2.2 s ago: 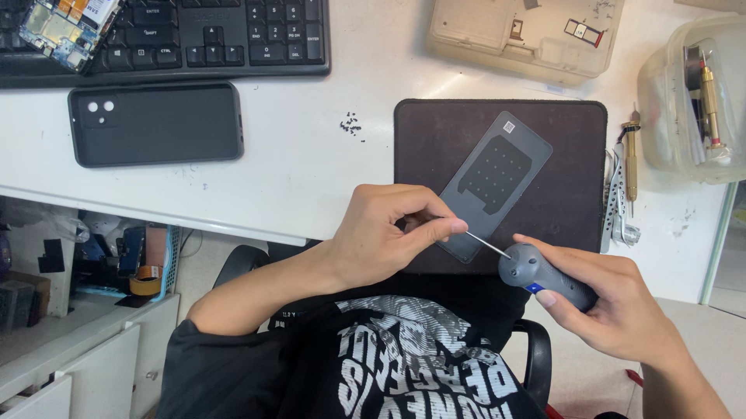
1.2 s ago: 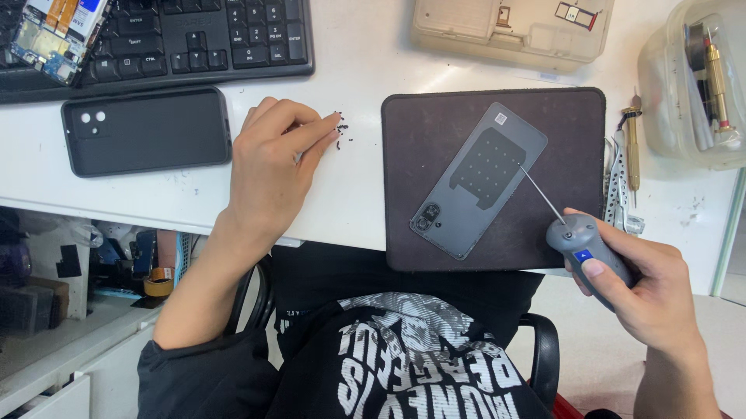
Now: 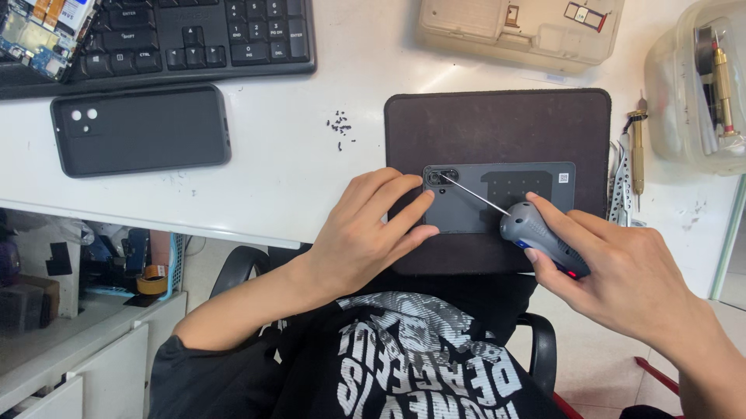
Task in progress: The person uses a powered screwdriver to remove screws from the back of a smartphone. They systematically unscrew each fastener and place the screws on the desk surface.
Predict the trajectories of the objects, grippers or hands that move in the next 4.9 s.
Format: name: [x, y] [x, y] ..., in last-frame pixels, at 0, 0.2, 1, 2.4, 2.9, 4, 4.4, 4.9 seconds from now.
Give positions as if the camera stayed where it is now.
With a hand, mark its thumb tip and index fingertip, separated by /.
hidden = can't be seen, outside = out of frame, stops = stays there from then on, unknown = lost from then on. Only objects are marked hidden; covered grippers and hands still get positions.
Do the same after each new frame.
right hand: [530, 259]/[529, 193] [524, 253]/[526, 189] [516, 253]/[519, 190] [520, 251]/[525, 189] [521, 248]/[522, 185] [516, 249]/[517, 187] stops

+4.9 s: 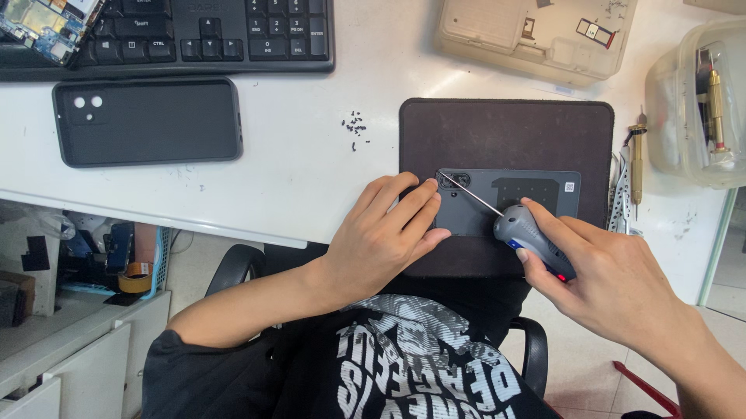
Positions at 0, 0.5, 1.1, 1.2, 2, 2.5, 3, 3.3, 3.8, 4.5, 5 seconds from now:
gray powered screwdriver: [530, 239] [528, 242] [525, 236] [525, 236] [526, 235] [525, 243] [549, 245] [536, 267] [580, 269] [564, 261] [544, 261]
tiny black screw: hidden hidden hidden hidden [438, 173] [432, 186] [461, 175] [452, 205] [362, 145] [357, 121] hidden
left hand: [442, 240]/[434, 199] [443, 240]/[434, 198] [442, 238]/[434, 204] [442, 238]/[433, 204] [444, 237]/[434, 207] [442, 237]/[435, 205] [442, 223]/[438, 198] [456, 219]/[458, 211] [353, 148]/[366, 144] [350, 146]/[360, 123] [442, 248]/[461, 158]
right hand: [518, 259]/[523, 198] [516, 259]/[523, 200] [513, 255]/[517, 195] [513, 255]/[517, 194] [514, 255]/[514, 193] [513, 262]/[512, 202] [541, 263]/[537, 211] [534, 284]/[522, 232] [571, 283]/[563, 233] [558, 277]/[554, 228] [537, 286]/[532, 221]

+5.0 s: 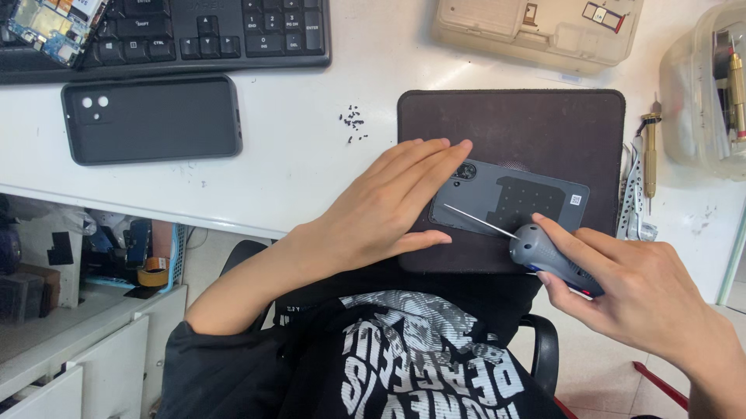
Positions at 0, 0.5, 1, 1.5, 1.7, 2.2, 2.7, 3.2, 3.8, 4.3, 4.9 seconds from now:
gray smartphone: [512, 204] [500, 171] [496, 149] [495, 149] [496, 148] [495, 150] [495, 149] [495, 149] [496, 149] [501, 171] [486, 198]
gray powered screwdriver: [550, 257] [574, 265] [560, 293] [559, 292] [558, 293] [559, 292] [561, 292] [562, 292] [560, 292] [596, 266] [593, 243]
left hand: [443, 243]/[459, 151] [456, 245]/[453, 158] [446, 223]/[469, 191] [449, 226]/[470, 192] [450, 226]/[471, 192] [451, 225]/[471, 191] [451, 226]/[472, 193] [451, 226]/[472, 192] [451, 227]/[472, 193] [477, 248]/[466, 167] [476, 274]/[486, 221]
right hand: [543, 283]/[538, 216] [566, 284]/[568, 228] [547, 304]/[562, 253] [544, 306]/[559, 250] [547, 308]/[562, 253] [549, 309]/[560, 249] [552, 309]/[559, 250] [551, 307]/[561, 253] [551, 308]/[559, 249] [585, 282]/[597, 228] [581, 257]/[598, 204]

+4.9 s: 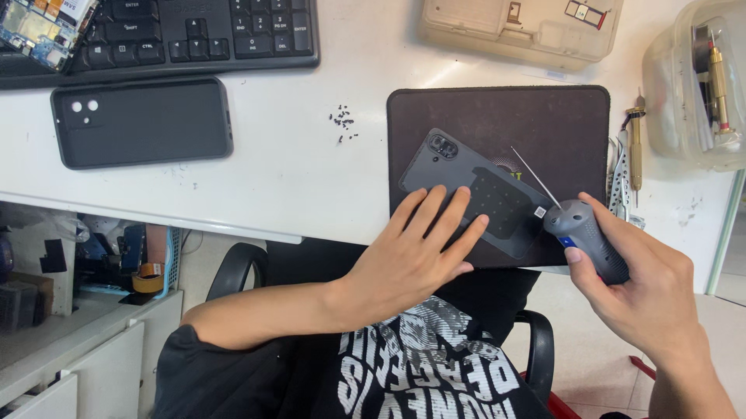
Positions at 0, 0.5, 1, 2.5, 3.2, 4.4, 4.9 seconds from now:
gray smartphone: [477, 194] [459, 200] [437, 173] [425, 163] stops
gray powered screwdriver: [583, 236] [579, 236] [598, 234] [593, 256] [591, 255] [593, 251] [595, 250]
left hand: [469, 270]/[477, 217] [494, 285]/[451, 200] [410, 220]/[452, 180] [458, 209]/[483, 185] [428, 203]/[489, 197] stops
right hand: [572, 251]/[587, 198] [567, 249]/[582, 197] [590, 255]/[595, 198] [588, 280]/[579, 218] [586, 278]/[578, 219] [592, 275]/[576, 215] [592, 273]/[577, 215]

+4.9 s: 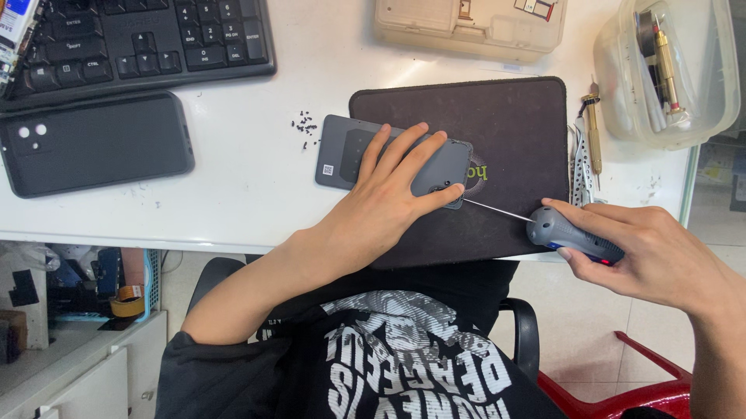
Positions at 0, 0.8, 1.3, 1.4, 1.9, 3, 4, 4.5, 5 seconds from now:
left hand: [404, 201]/[457, 193] [407, 198]/[461, 187] [430, 204]/[448, 170] stops

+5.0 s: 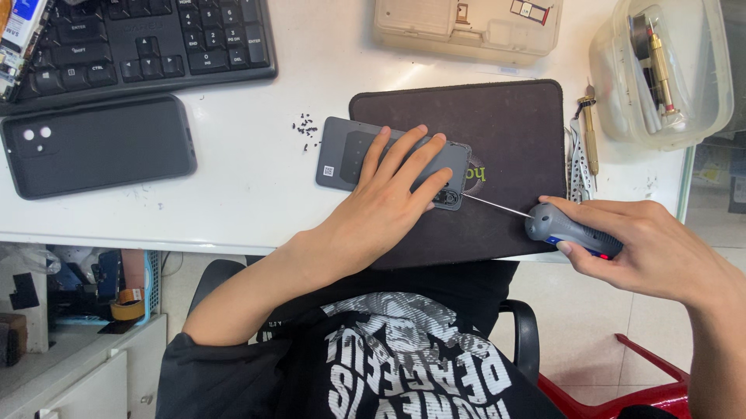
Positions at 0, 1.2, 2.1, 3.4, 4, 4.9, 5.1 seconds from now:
gray powered screwdriver: [564, 229] [564, 222] [567, 200] [533, 246] [523, 259] [550, 244] [567, 244]
tiny black screw: [462, 193] [463, 180] [470, 152] [461, 180] hidden hidden hidden
left hand: [426, 207]/[444, 171] [427, 206]/[445, 171] [429, 205]/[446, 172] [462, 198]/[466, 183] [329, 136]/[345, 133] [367, 190]/[367, 155] [441, 220]/[453, 177]
right hand: [562, 251]/[545, 199] [553, 243]/[551, 193] [556, 220]/[560, 173] [530, 257]/[521, 209] [518, 270]/[516, 223] [543, 257]/[547, 207] [557, 264]/[551, 205]

